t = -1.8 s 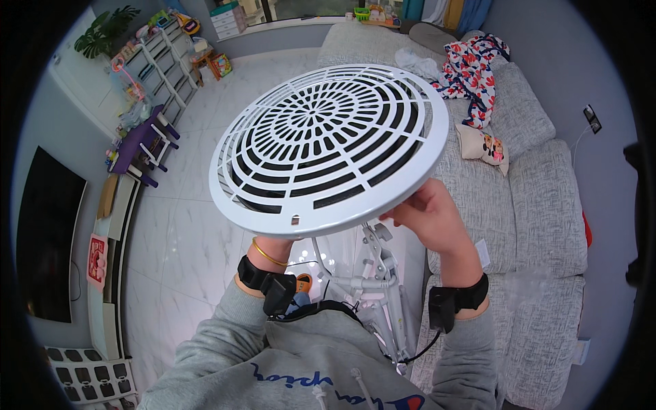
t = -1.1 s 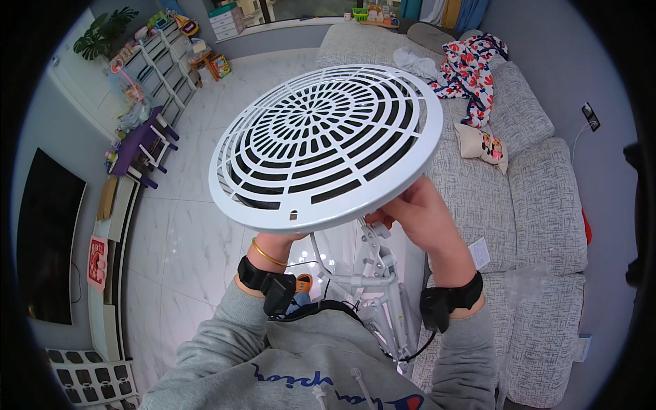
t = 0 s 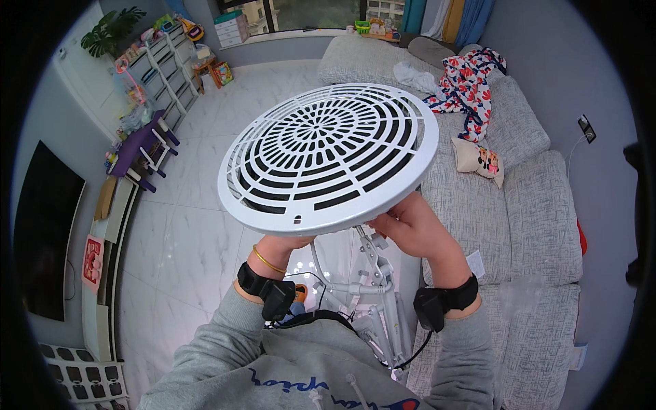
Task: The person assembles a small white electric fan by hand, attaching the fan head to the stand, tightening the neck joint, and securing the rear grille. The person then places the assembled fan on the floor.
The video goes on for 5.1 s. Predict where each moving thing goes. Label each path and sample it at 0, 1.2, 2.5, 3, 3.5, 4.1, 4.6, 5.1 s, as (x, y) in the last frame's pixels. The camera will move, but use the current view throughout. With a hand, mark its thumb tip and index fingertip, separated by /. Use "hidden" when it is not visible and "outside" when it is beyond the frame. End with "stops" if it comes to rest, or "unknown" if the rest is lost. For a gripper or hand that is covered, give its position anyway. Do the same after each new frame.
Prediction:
white fan with articulated stand: (328, 157) (334, 159) (321, 146) (334, 148) (310, 153) (404, 135) (314, 166) (317, 170)
right hand: (366, 215)/(361, 214) (371, 210)/(368, 210) (393, 215)/(385, 224) (489, 334)/(489, 326) (444, 329)/(453, 316) (400, 339)/(422, 330) (393, 335)/(412, 323) (397, 334)/(414, 324)

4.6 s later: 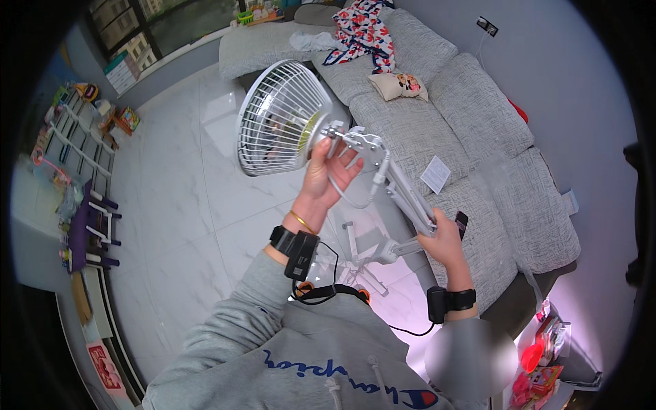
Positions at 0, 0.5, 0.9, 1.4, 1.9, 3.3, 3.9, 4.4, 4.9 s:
white fan with articulated stand: (285, 118) (287, 121) (328, 78) (301, 100) (310, 108) (331, 120) (302, 111) (289, 118) (283, 147)
left hand: (326, 138)/(343, 131) (327, 135)/(345, 129) (392, 105)/(402, 104) (320, 109)/(346, 106) (333, 191)/(355, 163) (387, 166)/(381, 153) (405, 206)/(393, 174) (424, 254)/(421, 225) (427, 262)/(429, 228)
right hand: (420, 233)/(427, 215) (423, 229)/(430, 214) (429, 225)/(434, 211) (451, 220)/(431, 212) (416, 254)/(417, 225) (410, 254)/(404, 245) (427, 197)/(424, 167) (369, 164)/(374, 131) (355, 187)/(359, 174)

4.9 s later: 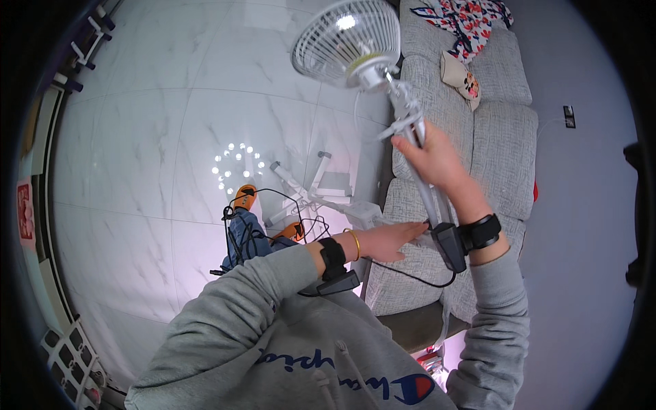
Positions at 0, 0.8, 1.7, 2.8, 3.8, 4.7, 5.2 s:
white fan with articulated stand: (348, 43) (336, 120) (362, 54) (466, 65) (471, 74) (463, 64) (463, 64)
left hand: (400, 253)/(422, 223) (285, 162)/(287, 155) (394, 245)/(394, 231) (374, 17)/(417, 40) (348, 59)/(397, 63) (198, 121)/(186, 132) (195, 136)/(201, 137)
right hand: (400, 139)/(409, 129) (382, 186)/(388, 178) (416, 146)/(417, 148) (498, 218)/(493, 203) (491, 220)/(484, 202) (380, 311)/(363, 310) (241, 327)/(241, 324)

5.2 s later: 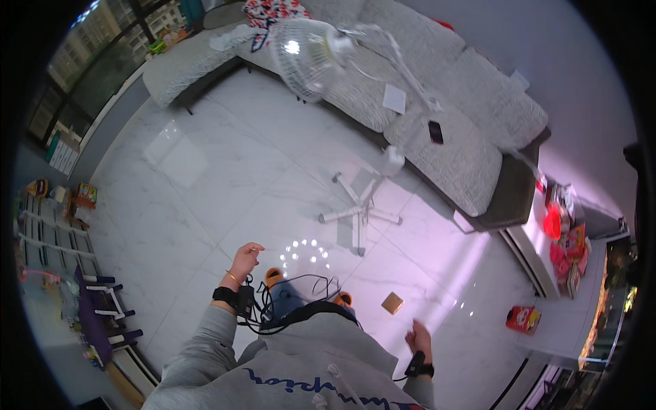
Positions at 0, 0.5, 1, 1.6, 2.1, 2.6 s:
white fan with articulated stand: (310, 58) (310, 58) (308, 50) (331, 63) (324, 63) (324, 63)
left hand: (257, 254)/(262, 251) (176, 282)/(176, 276) (159, 258)/(162, 256) (166, 160)/(169, 161) (199, 84)/(193, 90) (273, 36)/(278, 36)
right hand: (416, 325)/(414, 324) (348, 258)/(357, 255) (339, 77)/(388, 59) (347, 127)/(383, 131) (298, 175)/(284, 176) (320, 74)/(331, 79)

